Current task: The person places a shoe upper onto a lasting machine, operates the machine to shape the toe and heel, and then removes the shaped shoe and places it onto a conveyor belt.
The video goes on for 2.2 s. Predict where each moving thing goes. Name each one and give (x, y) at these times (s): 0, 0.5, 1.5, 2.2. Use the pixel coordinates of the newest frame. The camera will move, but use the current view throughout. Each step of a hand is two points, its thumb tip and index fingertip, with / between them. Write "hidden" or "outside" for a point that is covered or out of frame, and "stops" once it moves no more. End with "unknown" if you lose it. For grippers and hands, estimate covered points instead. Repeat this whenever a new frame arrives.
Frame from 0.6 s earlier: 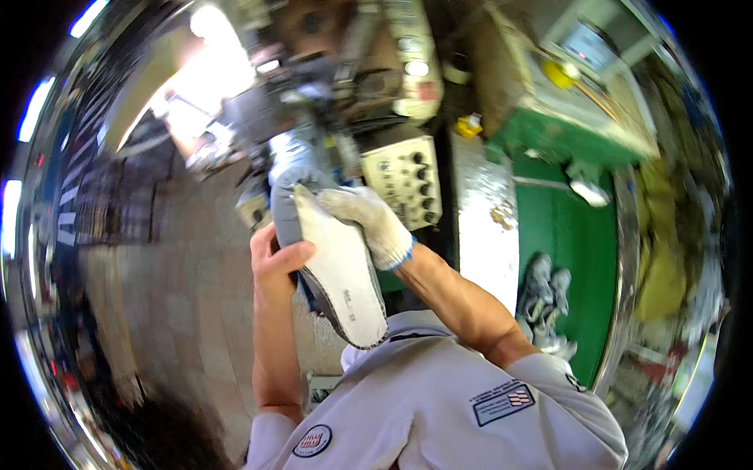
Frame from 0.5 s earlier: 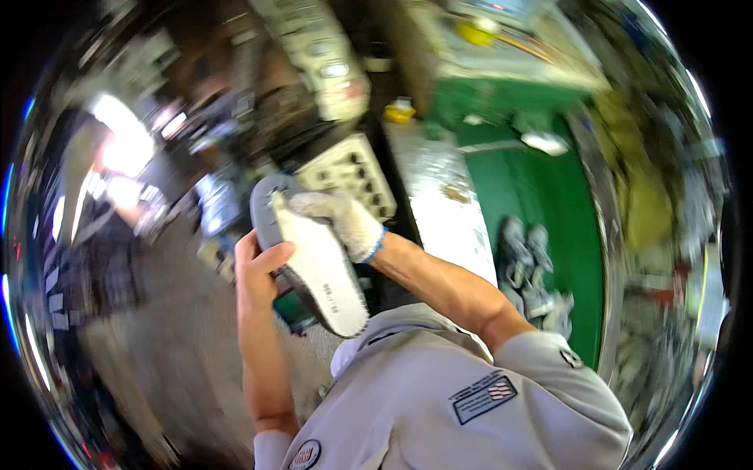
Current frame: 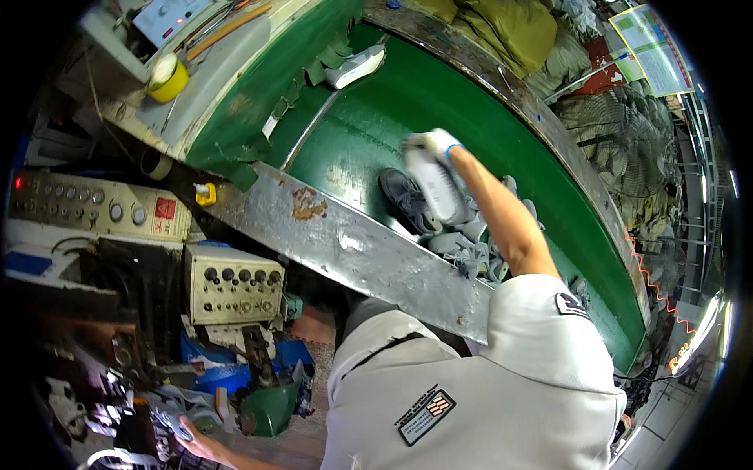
gray sneaker on a last with white insole: (435, 186) (489, 168) stops
gray sneaker upper on a last: (355, 67) (355, 67) (279, 273) (194, 352)
left hand: (180, 418)/(177, 425) (200, 428)/(200, 430) (192, 324)/(194, 310) (167, 415)/(159, 412)
right hand: (412, 147)/(408, 149) (356, 81)/(367, 88) (243, 285)/(234, 301) (155, 382)/(152, 369)

